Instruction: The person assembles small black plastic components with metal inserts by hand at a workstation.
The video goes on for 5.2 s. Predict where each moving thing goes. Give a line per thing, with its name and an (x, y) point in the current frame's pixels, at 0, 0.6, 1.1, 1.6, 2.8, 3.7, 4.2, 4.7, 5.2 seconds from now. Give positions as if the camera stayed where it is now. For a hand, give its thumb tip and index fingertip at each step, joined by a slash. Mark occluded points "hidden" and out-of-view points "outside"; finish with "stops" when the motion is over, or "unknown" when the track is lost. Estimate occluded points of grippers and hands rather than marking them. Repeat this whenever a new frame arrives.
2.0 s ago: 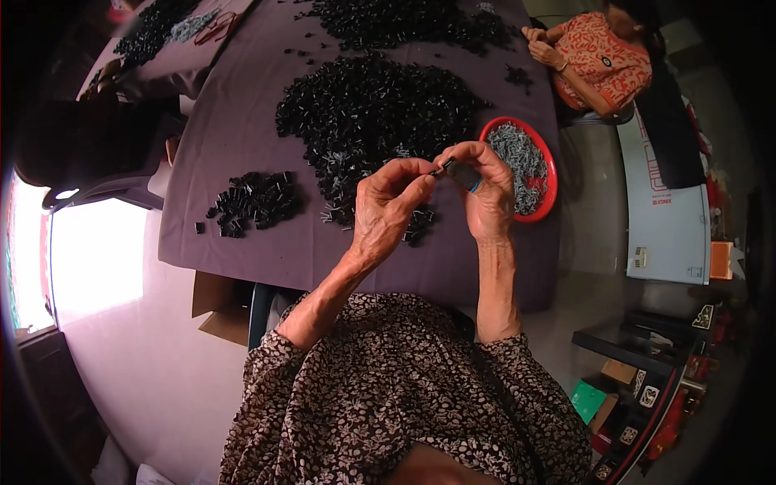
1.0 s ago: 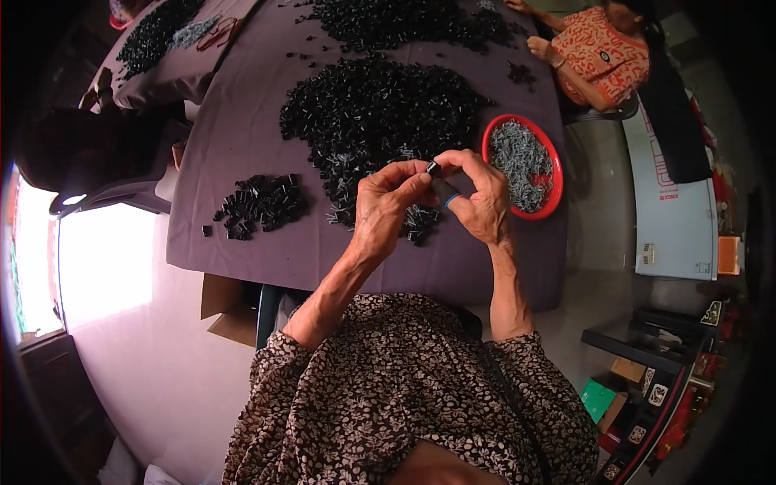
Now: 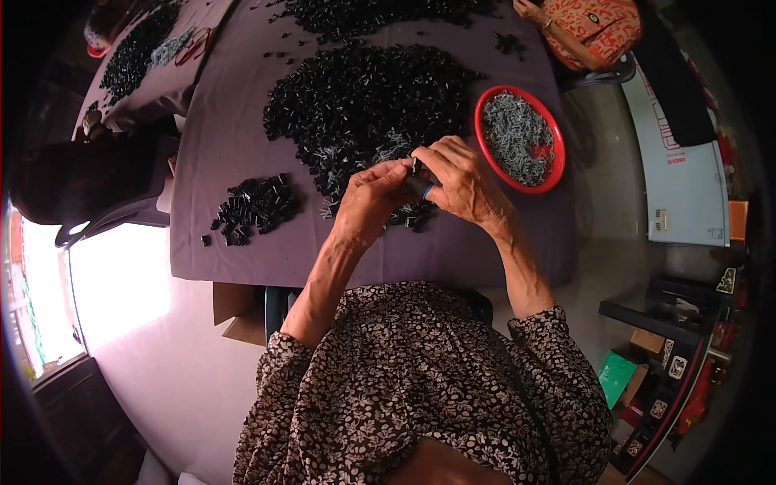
small black plastic piece: hidden hidden hidden hidden (423, 170) (362, 172) (385, 177) (387, 178) (392, 152)
thin grey metal insert: hidden hidden hidden hidden hidden hidden (395, 171) (390, 174) (393, 149)
left hand: (402, 162)/(414, 168) (425, 180)/(431, 185) (420, 217)/(422, 225) (269, 193)/(266, 185) (413, 181)/(413, 173) (353, 171)/(359, 165) (374, 176)/(381, 168) (382, 180)/(386, 170) (388, 155)/(390, 147)
right hand: (431, 180)/(419, 154) (442, 202)/(432, 178) (432, 232)/(430, 217) (446, 162)/(436, 146) (434, 176)/(423, 164) (414, 170)/(406, 169) (420, 178)/(410, 167) (408, 180)/(393, 163) (416, 155)/(393, 139)

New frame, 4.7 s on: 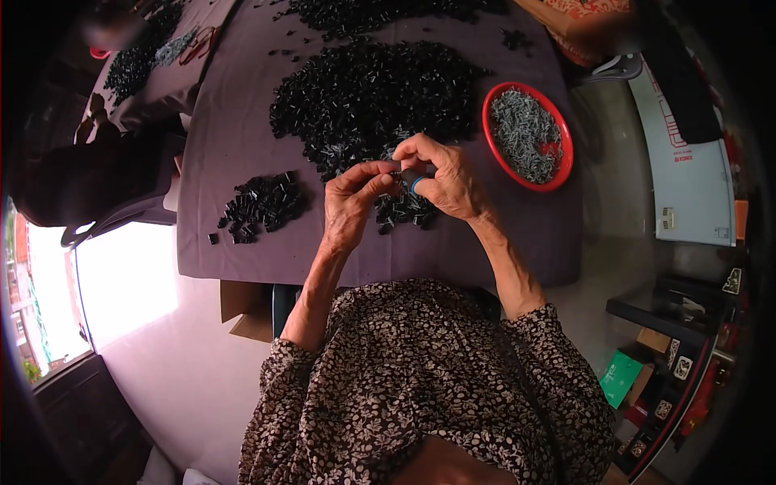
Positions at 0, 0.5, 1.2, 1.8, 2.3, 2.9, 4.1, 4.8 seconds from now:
small black plastic piece: (395, 176) (400, 149) (399, 148) (389, 142) (406, 154) (420, 159) (413, 157) (409, 150)
thin grey metal insert: (398, 171) (401, 147) (399, 145) hidden hidden hidden hidden hidden
small black plastic shell: hidden hidden hidden hidden (449, 147) (433, 150) (417, 154) (410, 147)
left hand: (390, 177)/(394, 168) (396, 152)/(398, 144) (398, 154)/(399, 146) (383, 145)/(385, 137) (398, 156)/(402, 150) (414, 163)/(419, 155) (411, 163)/(413, 150) (400, 153)/(407, 151)
right hand: (416, 178)/(401, 160) (424, 152)/(400, 136) (416, 144)/(401, 132) (441, 161)/(431, 150) (451, 151)/(444, 147) (447, 151)/(437, 143) (459, 156)/(420, 143) (435, 161)/(414, 135)

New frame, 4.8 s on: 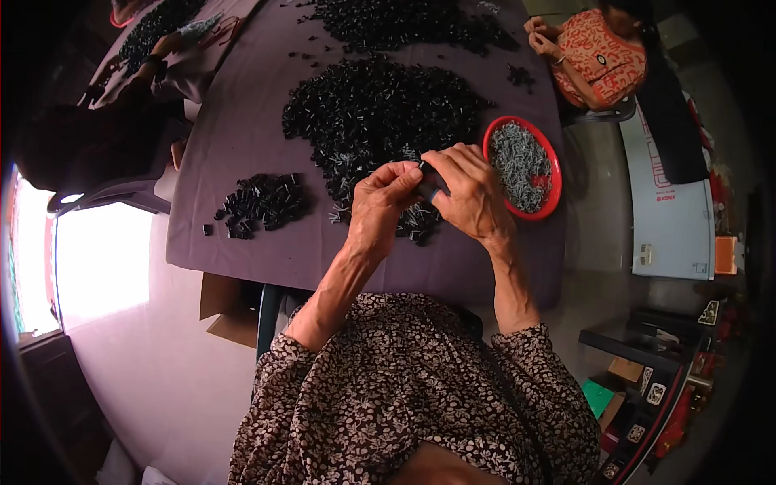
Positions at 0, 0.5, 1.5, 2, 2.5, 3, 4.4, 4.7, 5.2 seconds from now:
small black plastic piece: hidden hidden hidden hidden (423, 199) (387, 208) (400, 186) (398, 186) (403, 192)
left hand: (413, 168)/(418, 168) (416, 176)/(422, 179) (392, 206)/(394, 208) (276, 196)/(272, 190) (416, 203)/(418, 195) (381, 207)/(384, 204) (386, 183)/(392, 181) (389, 184)/(396, 182) (397, 192)/(399, 189)
right hand: (443, 181)/(430, 154) (435, 196)/(427, 176) (441, 210)/(435, 197) (439, 178)/(431, 170) (440, 214)/(430, 195) (426, 190)/(413, 179) (434, 199)/(416, 184) (428, 198)/(412, 176) (426, 197)/(412, 175)

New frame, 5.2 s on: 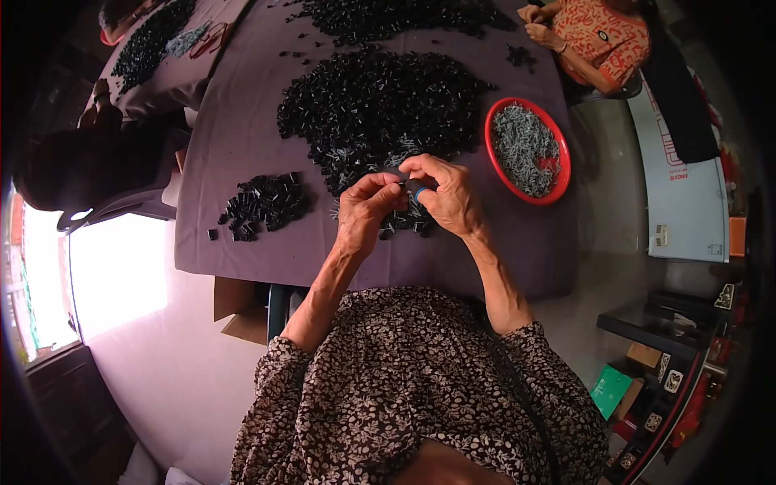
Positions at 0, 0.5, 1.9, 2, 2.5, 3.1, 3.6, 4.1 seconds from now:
small black plastic piece: (401, 184) hidden (388, 195) (393, 193) (426, 175) (419, 172) stops
small black plastic shell: hidden hidden hidden (441, 178) (448, 166) (433, 161) (425, 171) (420, 168)
left hand: (395, 185)/(397, 181) (406, 199)/(407, 197) (383, 200)/(386, 193) (389, 197)/(392, 191) (420, 179)/(425, 174) (413, 177)/(418, 171) stops
right hand: (424, 189)/(408, 167) (428, 199)/(405, 185) (456, 180)/(444, 169) (456, 181)/(444, 171) (458, 176)/(450, 158) (456, 173)/(438, 154) (462, 180)/(427, 161) (462, 173)/(425, 158)

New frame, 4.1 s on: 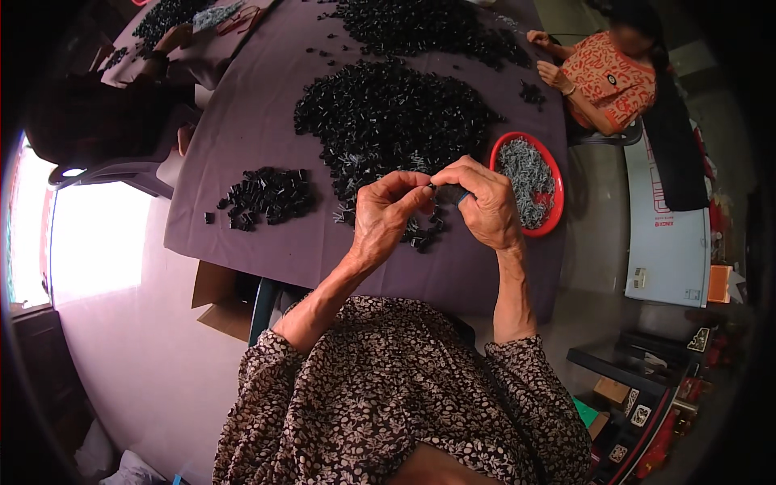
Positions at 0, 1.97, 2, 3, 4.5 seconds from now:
left hand: (428, 188)/(432, 185) (426, 255)/(425, 259) (421, 252)/(419, 254) (309, 214)/(308, 203) (418, 213)/(418, 204)
right hand: (472, 196)/(442, 177) (427, 266)/(434, 258) (428, 261)/(433, 253) (457, 216)/(446, 202) (435, 210)/(429, 204)

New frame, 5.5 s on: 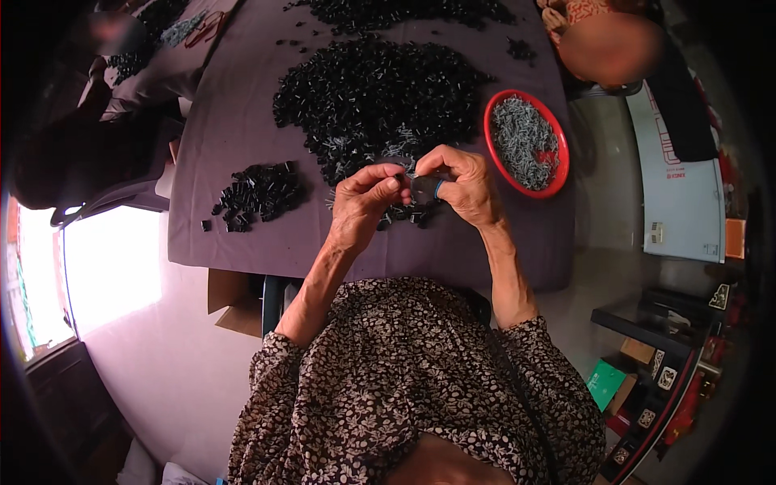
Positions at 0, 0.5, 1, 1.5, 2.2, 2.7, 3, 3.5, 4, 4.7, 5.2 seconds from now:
small black plastic piece: (401, 179) (406, 181) (403, 182) (392, 204) (400, 188) (421, 150) (420, 147) (421, 153) (415, 151) (407, 144) hidden
small black plastic shell: hidden hidden hidden hidden (443, 155) (442, 134) (434, 144) (424, 150) (418, 148) (408, 142) hidden
left hand: (392, 180)/(398, 170) (400, 185)/(405, 176) (401, 190)/(405, 180) (388, 208)/(390, 207) (397, 191)/(398, 190) (420, 158)/(424, 156) (417, 155)/(421, 151) (415, 161)/(417, 156) (414, 159)/(415, 154) (402, 147)/(408, 149) (412, 179)/(413, 184)
right hand: (436, 185)/(422, 174) (433, 188)/(415, 168) (428, 187)/(405, 167) (436, 187)/(420, 171) (451, 155)/(444, 148) (451, 135)/(442, 125) (455, 151)/(440, 133) (465, 160)/(428, 138) (458, 152)/(423, 140) (430, 165)/(415, 136) (429, 194)/(423, 179)

